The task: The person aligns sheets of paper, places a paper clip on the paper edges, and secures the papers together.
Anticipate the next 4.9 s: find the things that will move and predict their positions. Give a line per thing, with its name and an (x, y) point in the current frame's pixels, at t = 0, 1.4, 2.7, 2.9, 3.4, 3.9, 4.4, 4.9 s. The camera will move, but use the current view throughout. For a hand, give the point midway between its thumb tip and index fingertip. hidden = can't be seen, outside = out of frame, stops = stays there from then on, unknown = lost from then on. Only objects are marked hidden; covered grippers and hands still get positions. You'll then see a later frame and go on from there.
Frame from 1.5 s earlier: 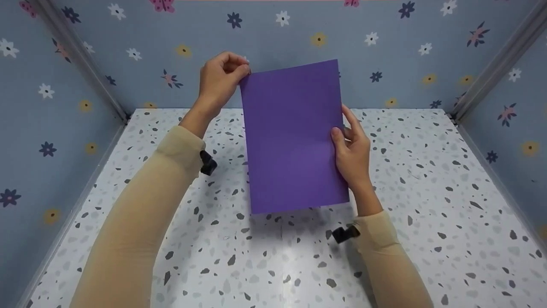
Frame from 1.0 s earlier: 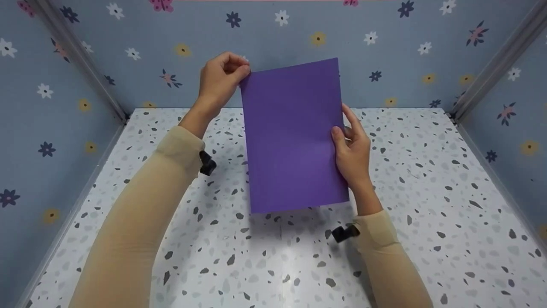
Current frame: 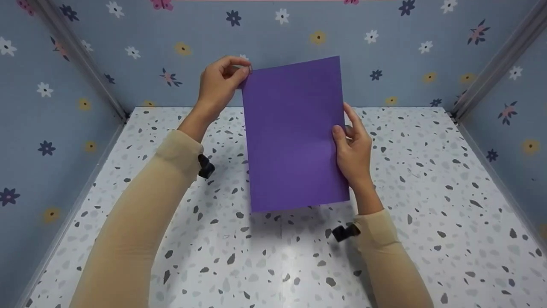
small red paper clip: (250, 69) (250, 72) (250, 77) stops

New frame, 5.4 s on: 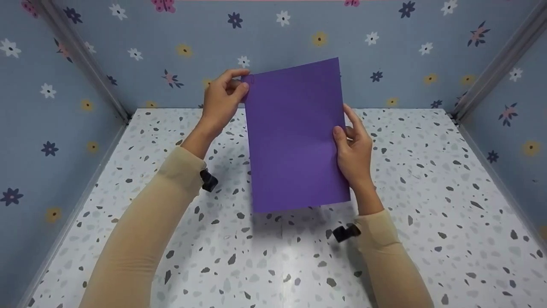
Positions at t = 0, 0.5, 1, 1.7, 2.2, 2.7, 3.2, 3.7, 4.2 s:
left hand: (242, 75) (240, 75) (240, 78) (240, 87) (242, 91) (243, 97) (243, 104) (244, 110) (247, 113)

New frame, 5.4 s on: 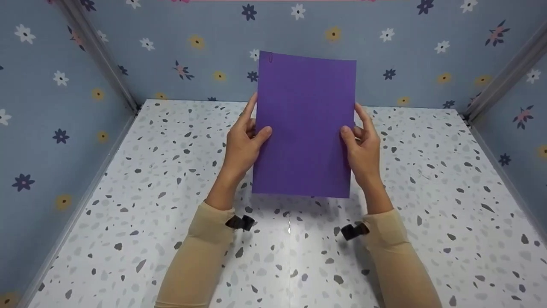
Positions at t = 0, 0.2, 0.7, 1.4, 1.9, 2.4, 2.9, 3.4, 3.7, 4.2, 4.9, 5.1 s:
stack of purple paper sheets: (304, 127) (302, 126) (303, 128) (303, 131) (302, 135) (301, 138) (301, 142) (300, 147) (299, 149) (298, 153) (298, 157) (297, 158)
small red paper clip: (270, 57) (268, 57) (269, 61) (268, 66) (268, 73) (268, 78) (269, 84) (269, 91) (269, 94) (269, 99) (269, 105) (269, 107)
left hand: (259, 107) (256, 106) (258, 109) (256, 112) (255, 115) (255, 117) (255, 121) (255, 125) (255, 127) (255, 131) (255, 135) (255, 136)
right hand: (344, 110) (342, 114) (340, 116) (339, 117) (336, 120) (335, 122) (332, 125) (329, 129) (328, 131) (327, 135) (326, 138) (325, 139)

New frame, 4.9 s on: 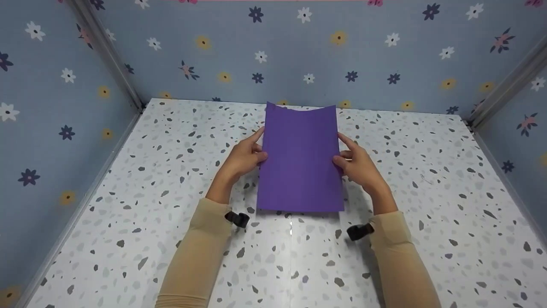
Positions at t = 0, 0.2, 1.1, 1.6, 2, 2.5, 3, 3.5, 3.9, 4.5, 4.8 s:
stack of purple paper sheets: (301, 159) (300, 160) (299, 165) (299, 168) (298, 170) stops
small red paper clip: (273, 107) (274, 108) (273, 117) (273, 121) (273, 124) (272, 127) stops
left hand: (259, 136) (259, 137) (259, 143) (259, 146) (260, 148) (259, 150) (258, 151) (257, 153) (257, 156) stops
right hand: (329, 141) (329, 141) (326, 146) (325, 148) (325, 150) (324, 151) (324, 153) (325, 153) (326, 155) stops

